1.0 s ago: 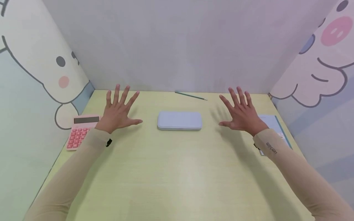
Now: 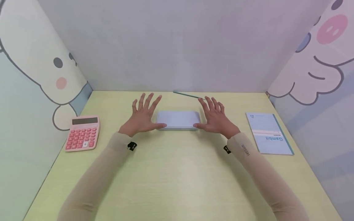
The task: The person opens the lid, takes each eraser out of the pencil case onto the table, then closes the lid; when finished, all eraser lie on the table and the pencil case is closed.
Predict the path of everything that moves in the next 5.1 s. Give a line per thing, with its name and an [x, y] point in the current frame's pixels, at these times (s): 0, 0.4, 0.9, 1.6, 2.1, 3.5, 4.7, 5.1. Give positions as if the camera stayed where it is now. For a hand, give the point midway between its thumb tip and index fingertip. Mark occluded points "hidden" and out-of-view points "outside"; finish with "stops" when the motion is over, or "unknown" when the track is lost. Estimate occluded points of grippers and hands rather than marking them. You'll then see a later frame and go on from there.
left hand: [162, 111] [171, 117] [171, 117] [172, 116] [168, 115] [160, 113] [161, 119] [161, 120]
right hand: [197, 112] [187, 117] [184, 120] [184, 120] [187, 119] [198, 98] [190, 118] [190, 119]

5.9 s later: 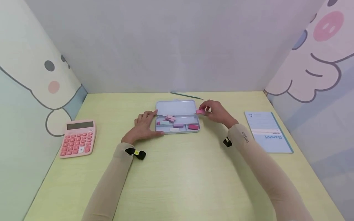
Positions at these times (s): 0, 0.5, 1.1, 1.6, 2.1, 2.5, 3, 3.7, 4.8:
purple eraser: [178, 125] [178, 125] [178, 125] [178, 125] [178, 125] [178, 125] [185, 121] [211, 111] [216, 114]
right hand: [201, 112] [206, 115] [205, 114] [198, 120] [186, 126] [181, 126] [188, 120] [215, 109] [220, 112]

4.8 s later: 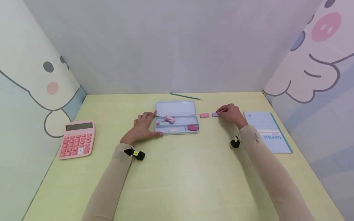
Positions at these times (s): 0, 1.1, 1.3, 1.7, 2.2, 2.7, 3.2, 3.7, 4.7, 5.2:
pale pink eraser: [170, 118] [170, 118] [170, 118] [170, 118] [170, 118] [170, 119] [175, 118] [191, 117] [205, 122] [205, 122]
right hand: [219, 113] [206, 107] [198, 108] [183, 111] [172, 117] [167, 119] [173, 117] [188, 116] [207, 122] [205, 124]

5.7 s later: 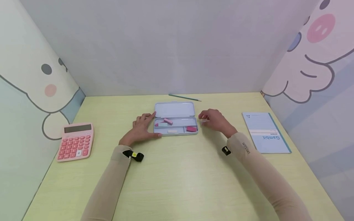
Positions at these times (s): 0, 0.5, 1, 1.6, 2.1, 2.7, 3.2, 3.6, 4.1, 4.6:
lilac-pink eraser: [168, 121] [168, 121] [168, 121] [171, 121] [182, 119] [201, 120] [210, 122] [217, 123] stops
right hand: [201, 121] [183, 121] [168, 122] [172, 121] [186, 118] [204, 119] [215, 121] [221, 121] [219, 122] [218, 121]

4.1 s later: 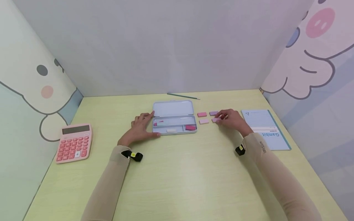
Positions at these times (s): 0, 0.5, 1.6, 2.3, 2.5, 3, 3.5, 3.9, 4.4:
dark magenta eraser: [190, 128] [190, 128] [190, 128] [190, 128] [189, 128] [189, 129] [189, 128] [192, 125] [203, 126]
right hand: [218, 120] [217, 120] [196, 125] [193, 128] [193, 129] [192, 130] [193, 129] [196, 126] [206, 127]

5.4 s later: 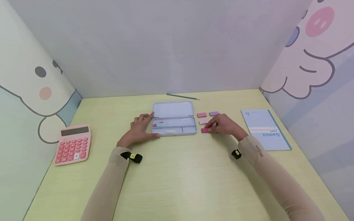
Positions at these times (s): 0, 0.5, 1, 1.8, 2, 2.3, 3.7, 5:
light blue eraser: [161, 125] [161, 125] [161, 125] [161, 125] [161, 125] [161, 125] [165, 121] [197, 119]
right hand: [209, 130] [208, 130] [197, 124] [171, 120] [168, 120] [165, 122] [166, 120] [200, 118]

